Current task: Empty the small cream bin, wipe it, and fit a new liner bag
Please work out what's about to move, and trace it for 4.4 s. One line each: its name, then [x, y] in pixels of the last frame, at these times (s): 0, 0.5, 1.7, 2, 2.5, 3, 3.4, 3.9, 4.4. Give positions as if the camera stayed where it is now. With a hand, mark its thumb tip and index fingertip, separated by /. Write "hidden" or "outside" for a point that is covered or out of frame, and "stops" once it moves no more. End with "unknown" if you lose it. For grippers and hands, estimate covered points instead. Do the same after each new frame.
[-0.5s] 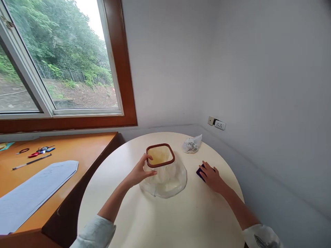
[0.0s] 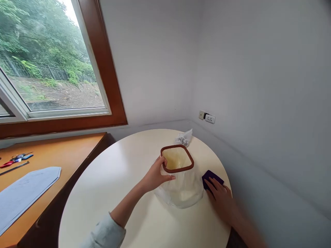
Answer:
small cream bin with brown rim and liner: [178, 175] [199, 168] [203, 165] stops
dark purple cloth: [213, 181] [218, 188] [216, 191] stops
left hand: [174, 177]/[166, 168] [204, 166]/[194, 158] [184, 186]/[176, 168] [145, 201]/[146, 178] [135, 203]/[136, 182] stops
right hand: [208, 190]/[205, 180] [210, 199]/[207, 192] [214, 200]/[212, 201] [183, 195]/[179, 191] [152, 192]/[150, 178] unknown

